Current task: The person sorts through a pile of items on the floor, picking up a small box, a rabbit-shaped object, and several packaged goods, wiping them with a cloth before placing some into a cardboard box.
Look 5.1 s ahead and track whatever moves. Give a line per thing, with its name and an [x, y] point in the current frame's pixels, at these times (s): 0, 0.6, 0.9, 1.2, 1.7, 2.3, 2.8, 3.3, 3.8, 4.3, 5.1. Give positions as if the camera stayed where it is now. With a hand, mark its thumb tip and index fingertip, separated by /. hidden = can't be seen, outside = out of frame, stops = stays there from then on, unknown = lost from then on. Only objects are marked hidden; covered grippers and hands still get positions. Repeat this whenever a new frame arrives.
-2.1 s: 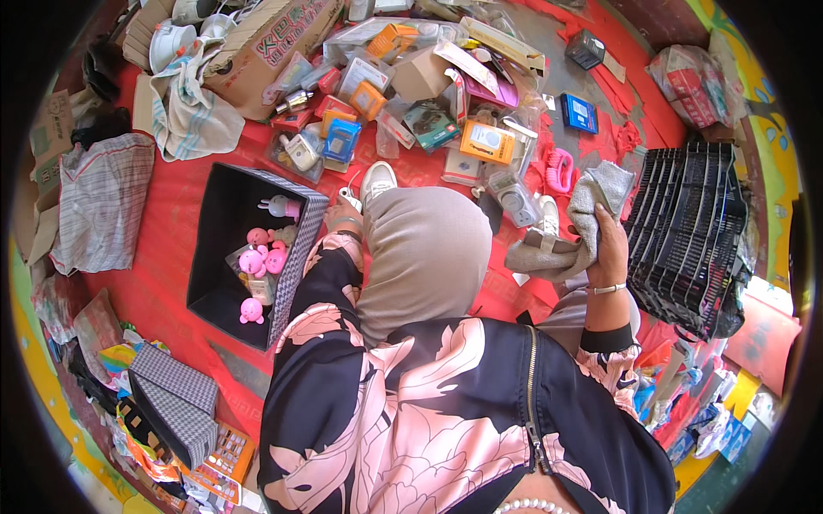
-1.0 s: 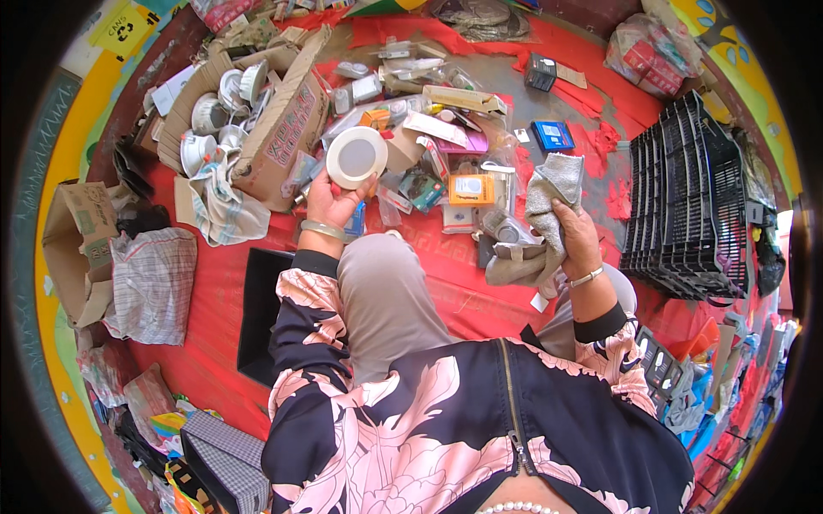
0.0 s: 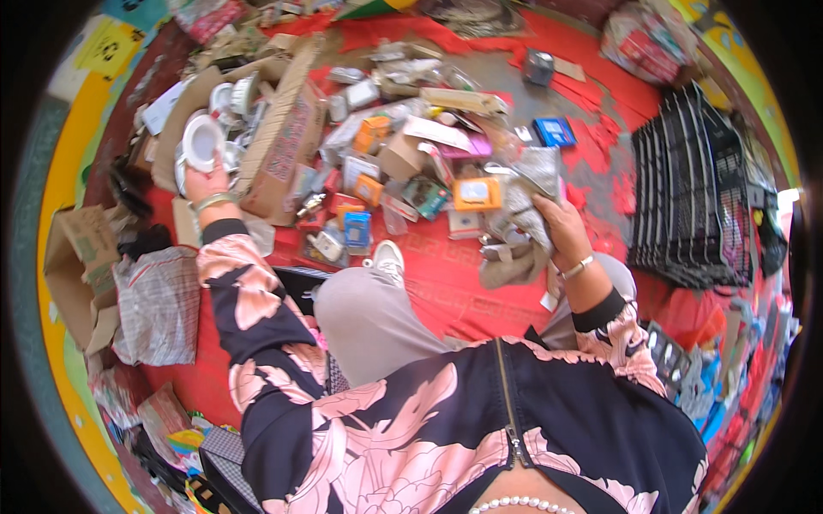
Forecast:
grey wiping cloth: [525, 221] [552, 216] [561, 217] [575, 218] [590, 226] [589, 224] [577, 222] [587, 224] [521, 280] [534, 290] [536, 305]
round white downlight: [203, 141] [188, 177] stops
small brown cardboard box: [403, 154] [403, 154] [403, 154] [410, 150] [438, 159] [474, 218] [454, 181] [440, 248] [461, 197] [518, 224] [514, 242]
left hand: [210, 150]/[201, 143] [212, 155]/[200, 164] [296, 103]/[291, 102] [414, 173]/[392, 136] [444, 183]/[424, 147] [472, 228]/[451, 203] [408, 202]/[436, 185] [412, 240]/[422, 246] [412, 206]/[444, 204] [496, 278]/[449, 199] [511, 304]/[464, 203]
right hand: [536, 197]/[525, 191] [568, 194]/[556, 191] [573, 201]/[560, 194] [590, 200]/[575, 200] [605, 213]/[589, 207] [606, 200]/[592, 196] [594, 195]/[580, 193] [605, 199]/[591, 193] [527, 273]/[522, 252] [538, 253]/[528, 208] [545, 242]/[526, 221]

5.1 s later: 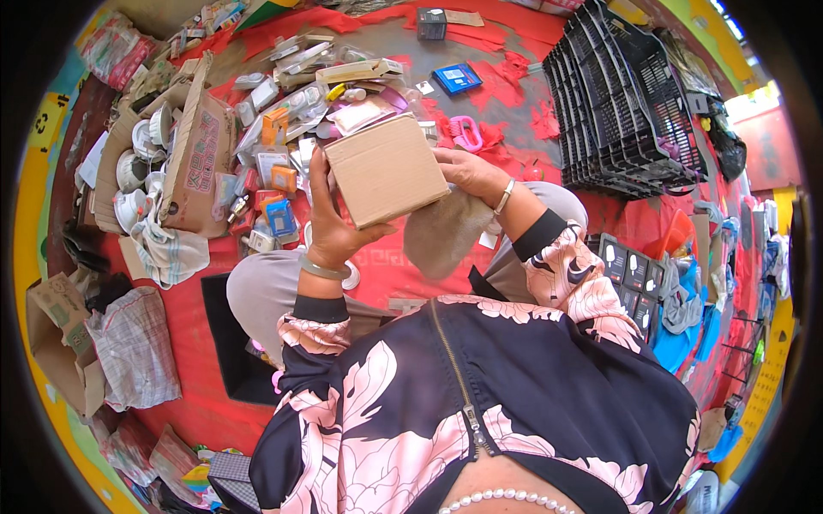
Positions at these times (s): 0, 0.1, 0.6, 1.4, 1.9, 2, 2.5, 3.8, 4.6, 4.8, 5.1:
grey wiping cloth: [444, 231] [440, 221] [444, 212] [444, 243] [451, 240] [457, 229] [432, 233] [432, 236] [439, 205] [434, 200] [448, 219]
small brown cardboard box: [386, 170] [389, 165] [388, 176] [390, 185] [380, 183] [387, 182] [388, 178] [401, 184] [401, 167] [397, 168] [401, 160]
left hand: [399, 230]/[322, 147] [392, 222]/[332, 144] [377, 187]/[349, 162] [379, 191]/[338, 161] [361, 184]/[328, 163] [371, 186]/[331, 162] [362, 186]/[343, 170] [404, 213]/[357, 169] [363, 181]/[364, 165] [363, 186]/[362, 167] [392, 198]/[389, 172]
right hand: [427, 164]/[412, 154] [427, 162]/[421, 144] [418, 168]/[426, 151] [414, 207]/[407, 176] [412, 205]/[417, 200] [420, 206]/[417, 196] [422, 172]/[408, 133] [417, 181]/[422, 179] [441, 147]/[441, 138] [433, 155]/[430, 142] [426, 173]/[434, 167]

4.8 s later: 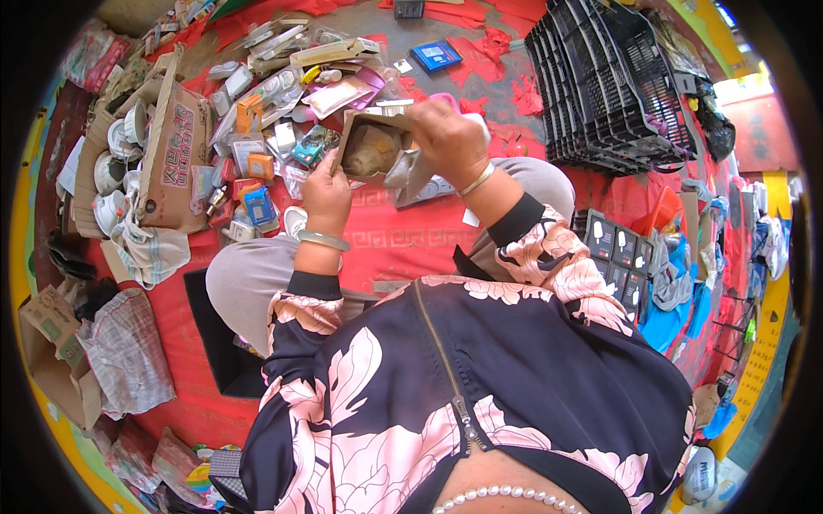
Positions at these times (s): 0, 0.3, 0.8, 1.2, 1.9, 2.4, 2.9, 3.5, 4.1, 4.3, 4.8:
grey wiping cloth: [414, 177] [430, 197] [407, 183] [429, 155] [447, 167] [406, 212] [352, 204] [361, 203] [398, 161] [405, 169] [451, 153]
small brown cardboard box: [374, 145] [379, 137] [344, 152] [344, 155] [386, 202] [383, 230] stops
plastic-wrapped gold and white downlight: [372, 152] [372, 145] [372, 134] [393, 110] [409, 117] [382, 108] [319, 119] [129, 181] [134, 176] stops
left hand: [341, 166]/[339, 147] [371, 177]/[367, 150] [329, 172]/[333, 161] [334, 176]/[338, 168] [364, 199]/[363, 193] [345, 136]/[341, 112] [271, 155]/[259, 135] [120, 204]/[121, 201] [127, 175]/[123, 175] [178, 117]/[178, 114] [308, 129]/[311, 120]
right hand: [412, 131]/[409, 118] [406, 150]/[414, 144] [410, 150]/[406, 141] [443, 129]/[433, 108] [443, 132]/[444, 105] [411, 123]/[398, 126] [341, 135]/[327, 124] [353, 124]/[340, 124] [424, 77]/[405, 79] [431, 78]/[408, 84] [484, 94]/[466, 96]

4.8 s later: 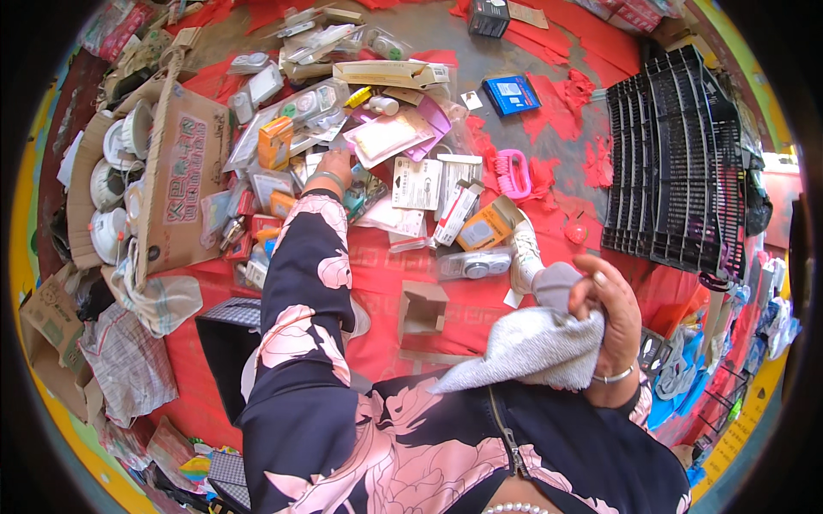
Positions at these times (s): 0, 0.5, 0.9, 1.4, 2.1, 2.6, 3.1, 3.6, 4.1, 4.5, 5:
grey wiping cloth: [538, 347] [537, 320] [543, 324] [548, 295] [485, 251] [412, 246] [471, 235] [452, 211] [465, 272] [497, 268] [478, 219]
pink and white rabbit night light: hidden hidden [378, 179] [414, 260] [444, 319] [416, 323] [416, 350] [424, 290] [410, 230] [464, 283] [474, 292]
left hand: [343, 166]/[346, 152] [352, 156]/[348, 151] [376, 189]/[368, 171] [388, 264]/[427, 223] [416, 304]/[446, 269] [382, 292]/[414, 286] [389, 319]/[458, 296] [387, 268]/[433, 258] [408, 274]/[398, 226] [432, 301]/[430, 238] [445, 299]/[449, 251]
right hand: [600, 276]/[576, 259] [598, 261]/[576, 255] [613, 252]/[585, 245] [626, 259]/[617, 240] [491, 257]/[453, 228] [481, 219]/[425, 218] [519, 165]/[469, 174] [506, 175]/[442, 181] [435, 248]/[421, 214] [472, 194]/[456, 184] [512, 175]/[461, 184]

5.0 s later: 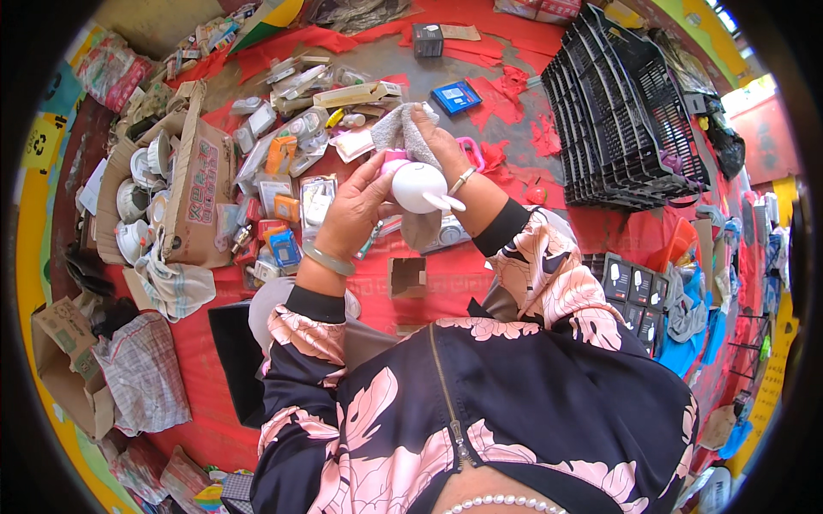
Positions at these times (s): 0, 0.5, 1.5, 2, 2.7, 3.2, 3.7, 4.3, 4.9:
grey wiping cloth: [409, 139] [417, 124] [390, 170] [417, 160] [419, 133] [421, 135] [429, 162] [401, 119] [415, 170]
pink and white rabbit night light: [415, 184] [422, 182] [362, 163] [380, 170] [386, 155] [358, 141] [387, 145] [398, 153] [395, 145]
left hand: [388, 174]/[390, 154] [383, 174]/[388, 154] [357, 168]/[356, 163] [370, 172]/[358, 152] [359, 167]/[375, 153] [366, 170]/[340, 153] [384, 176]/[360, 156] [369, 169]/[401, 164] [401, 182]/[376, 160]
right hand: [418, 103]/[396, 123] [448, 89]/[417, 106] [372, 170]/[386, 146] [411, 116]/[411, 112] [404, 115]/[404, 101] [465, 84]/[420, 88] [446, 94]/[425, 105] [441, 101]/[402, 103] [437, 121]/[389, 124]

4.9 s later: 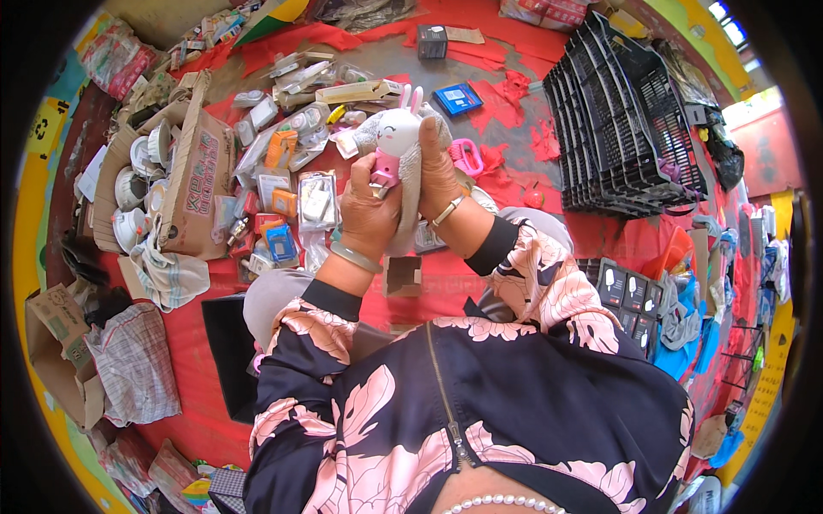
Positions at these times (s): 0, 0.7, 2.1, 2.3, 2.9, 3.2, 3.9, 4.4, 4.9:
grey wiping cloth: [414, 167] [447, 98] [407, 141] [461, 140] [478, 202] [480, 213] [467, 227] [456, 225] [455, 225]
pink and white rabbit night light: [395, 141] [375, 145] [402, 206] [313, 178] [263, 377] [266, 357] [242, 331] stops
left hand: [399, 179]/[375, 156] [384, 168]/[362, 152] [377, 172]/[391, 158] [278, 158]/[297, 141] [253, 382]/[256, 375] [277, 355]/[273, 356] [226, 319]/[228, 312] [275, 262]/[274, 271] [274, 263]/[269, 271]
right hand: [438, 119]/[389, 121] [472, 95]/[451, 87] [393, 140]/[396, 127] [491, 80]/[482, 81] [487, 137]/[482, 143] [487, 148]/[484, 154] [466, 160]/[463, 167] [468, 160]/[460, 167] [463, 165]/[457, 171]

